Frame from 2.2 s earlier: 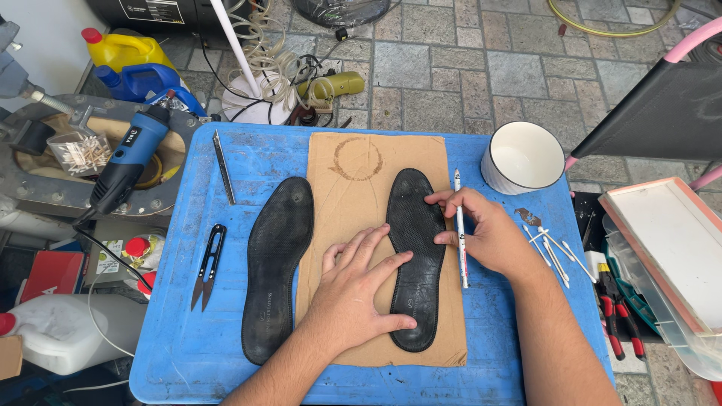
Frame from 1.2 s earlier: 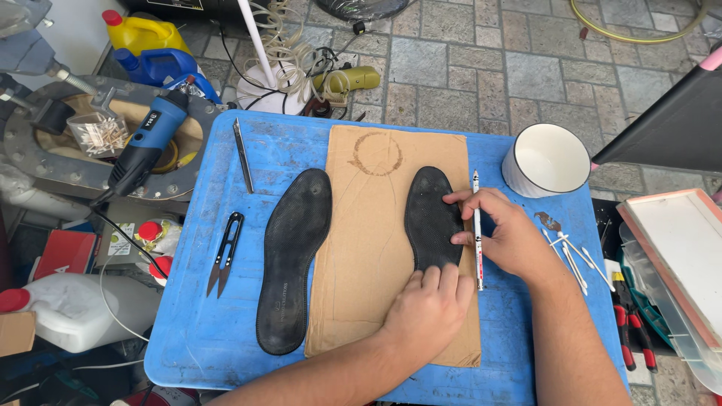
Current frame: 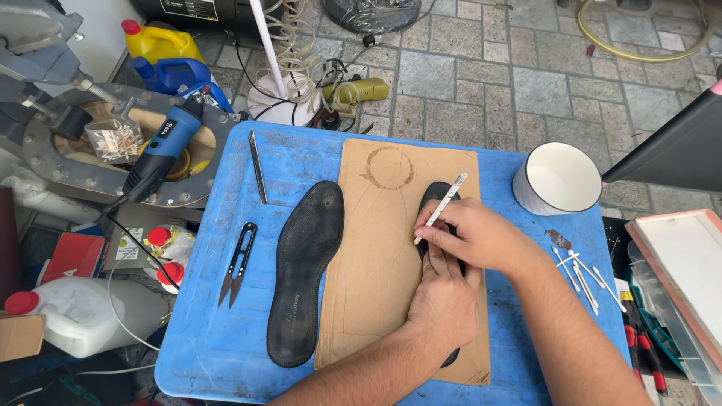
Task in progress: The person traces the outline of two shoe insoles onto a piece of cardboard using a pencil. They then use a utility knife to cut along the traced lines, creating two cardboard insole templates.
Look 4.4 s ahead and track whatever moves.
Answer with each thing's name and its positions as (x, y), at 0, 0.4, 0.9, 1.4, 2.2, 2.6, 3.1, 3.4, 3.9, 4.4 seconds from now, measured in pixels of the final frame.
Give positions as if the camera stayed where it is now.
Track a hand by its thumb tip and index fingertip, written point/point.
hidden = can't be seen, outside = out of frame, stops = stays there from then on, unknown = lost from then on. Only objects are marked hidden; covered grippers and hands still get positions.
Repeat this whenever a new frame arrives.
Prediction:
white pencil: (441, 208) (422, 205) (425, 187) (441, 167) (446, 150) (463, 146) (478, 160) (489, 172) (501, 218) (516, 260)
right hand: (421, 236)/(422, 232) (414, 231)/(416, 229) (417, 211)/(419, 211) (423, 193)/(423, 189) (431, 172)/(433, 166) (443, 165)/(447, 165) (454, 173)/(456, 171) (463, 183)/(466, 180) (477, 222)/(479, 218) (486, 260)/(488, 255)

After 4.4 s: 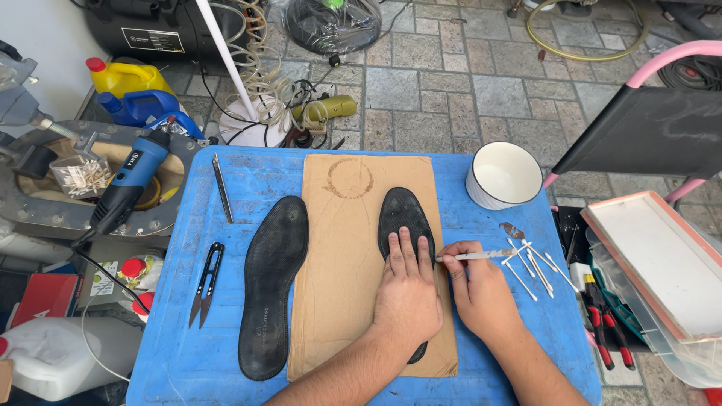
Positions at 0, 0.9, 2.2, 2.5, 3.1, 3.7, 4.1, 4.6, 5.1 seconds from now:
black shoe insole: (406, 271) (271, 280) (227, 314) (227, 314) (246, 313) (182, 355) stops
black shoe insole: (271, 283) (271, 283) (271, 283) (271, 283) (279, 286) (243, 309) stops
white pencil: (475, 256) (475, 273) (452, 276) (461, 264) stops
brown cardboard sheet: (370, 263) (370, 263) (370, 263) (370, 263) (370, 263) (394, 240) (380, 252) (326, 310) (309, 301)
black thread snips: (206, 284) (206, 284) (213, 264) (313, 289) (436, 257) (532, 240) (515, 248) (449, 261) (472, 261)
left hand: (433, 293)/(418, 239) (290, 311)/(280, 275) (218, 278)/(205, 269) (302, 311)/(297, 293) (286, 324)/(234, 262) (284, 301)/(266, 275) (294, 303)/(310, 277) (333, 308)/(329, 267) (367, 225)/(352, 221)
right hand: (450, 259)/(452, 254) (474, 259)/(459, 243) (461, 257)/(465, 245) (406, 309)/(410, 267) (420, 268)/(449, 263) (473, 251)/(498, 259) (459, 257)/(486, 264) (406, 287)/(435, 285) (458, 261)/(447, 279)

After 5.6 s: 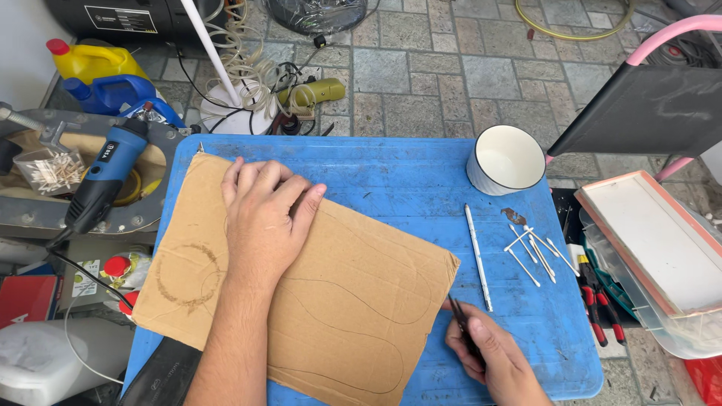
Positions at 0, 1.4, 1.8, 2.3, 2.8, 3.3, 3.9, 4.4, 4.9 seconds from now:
brown cardboard sheet: (296, 282) (302, 288) (300, 289) (302, 290) (308, 292) (311, 293) (314, 295) stops
black thread snips: (466, 330) (452, 321) (449, 318) (450, 316) (446, 314) (445, 312) (442, 312) stops
left hand: (324, 191)/(306, 193) (331, 198)/(316, 198) (335, 201)/(321, 202) (335, 203)/(322, 203) (345, 208)/(333, 209) (348, 210)/(336, 211) (353, 213)/(342, 212) (357, 217)/(345, 214) (361, 222)/(350, 218)
right hand: (476, 321)/(444, 304) (458, 308)/(450, 332) (453, 308)/(445, 332) (453, 307)/(446, 333) (450, 309)/(436, 322) (452, 310)/(446, 331) (452, 312)/(457, 340) (454, 315)/(453, 341) (446, 314)/(446, 339)

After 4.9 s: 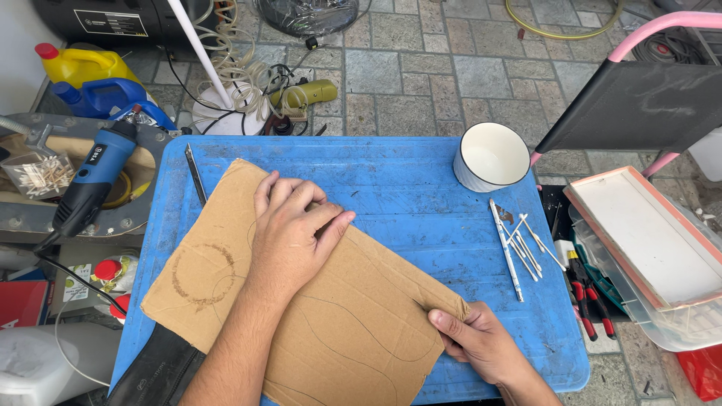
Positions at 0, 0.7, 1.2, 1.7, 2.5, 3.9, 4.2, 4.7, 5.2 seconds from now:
brown cardboard sheet: (307, 294) (327, 278) (323, 277) (318, 273) (356, 250) (345, 238) (343, 243) (328, 255) (319, 283)
black thread snips: (432, 315) (450, 329) (433, 338) (430, 335) (452, 318) (459, 312) (457, 308) (457, 303) (441, 306)
left hand: (352, 221)/(341, 217) (391, 207)/(373, 204) (387, 199)/(367, 203) (384, 194)/(363, 199) (412, 348)/(422, 295) (419, 339)/(424, 297) (421, 343)/(427, 305) (377, 267)/(353, 223) (302, 167)/(260, 135)
right hand: (438, 312)/(438, 337) (461, 316)/(451, 342) (437, 327)/(425, 350) (435, 323)/(415, 321) (467, 309)/(443, 320) (461, 295)/(448, 313) (459, 291)/(444, 306) (460, 296)/(441, 289) (448, 310)/(430, 307)

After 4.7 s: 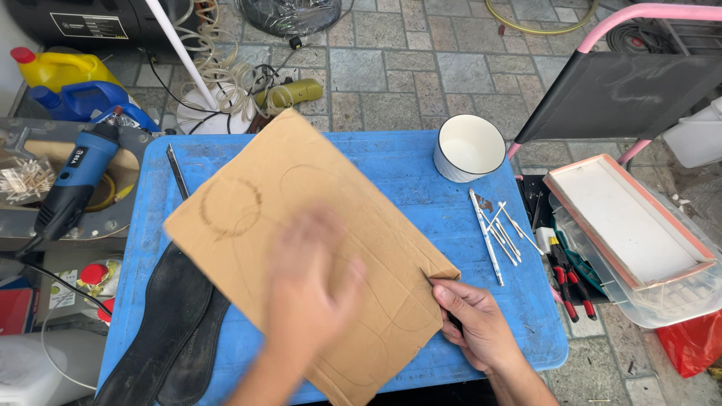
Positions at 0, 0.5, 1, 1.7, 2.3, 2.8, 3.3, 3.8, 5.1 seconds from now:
brown cardboard sheet: (314, 257) (305, 282) (303, 286) (303, 289) (306, 291) (305, 290) (295, 293) (293, 291) (305, 294)
black thread snips: (442, 299) (427, 303) (425, 304) (423, 303) (422, 301) (423, 302) (455, 323) (425, 301) (419, 291)
left hand: (359, 265)/(334, 223) (282, 170)/(240, 141) (286, 174)/(238, 146) (293, 179)/(247, 147) (295, 182)/(250, 151) (295, 181)/(251, 152) (280, 180)/(240, 154) (282, 178)/(244, 156) (301, 189)/(265, 155)
right hand: (444, 292)/(427, 285) (433, 305)/(416, 304) (431, 305)/(416, 311) (430, 303)/(417, 315) (426, 299)/(421, 317) (425, 299)/(421, 319) (458, 314)/(441, 323) (434, 299)/(418, 308) (427, 291)/(413, 297)

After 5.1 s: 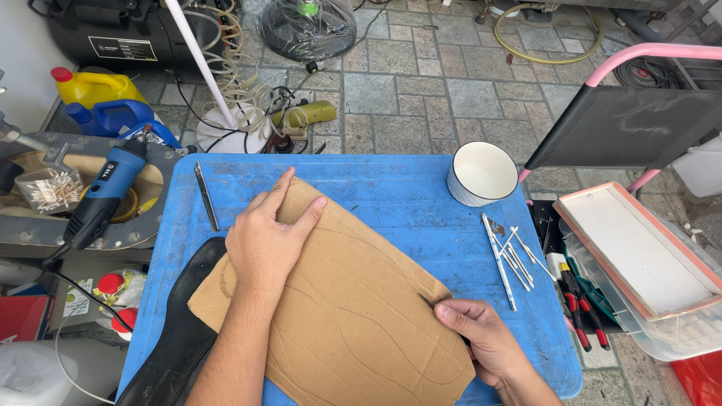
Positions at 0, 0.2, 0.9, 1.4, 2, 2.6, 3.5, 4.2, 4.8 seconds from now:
brown cardboard sheet: (334, 307) (333, 306) (334, 305) (335, 306) (335, 310) (364, 326) stops
black thread snips: (435, 308) (433, 307) (432, 307) (431, 302) (428, 296) (389, 305) (370, 298) stops
slim metal utility knife: (205, 196) (205, 196) (205, 196) (205, 196) (205, 196) (205, 196) (441, 271) (470, 253) (452, 273)
left hand: (325, 204)/(291, 170) (326, 204)/(292, 169) (327, 205)/(295, 171) (328, 207)/(295, 173) (327, 209)/(295, 178) (271, 222)/(256, 214) (399, 272)/(392, 263) (389, 273)/(379, 260) (390, 273)/(380, 258)
right hand: (443, 308)/(429, 314) (441, 309)/(427, 313) (440, 308)/(426, 313) (439, 302)/(427, 312) (441, 300)/(422, 308) (381, 316)/(383, 290) (422, 254)/(418, 243) (433, 259)/(426, 254) (419, 268)/(415, 260)

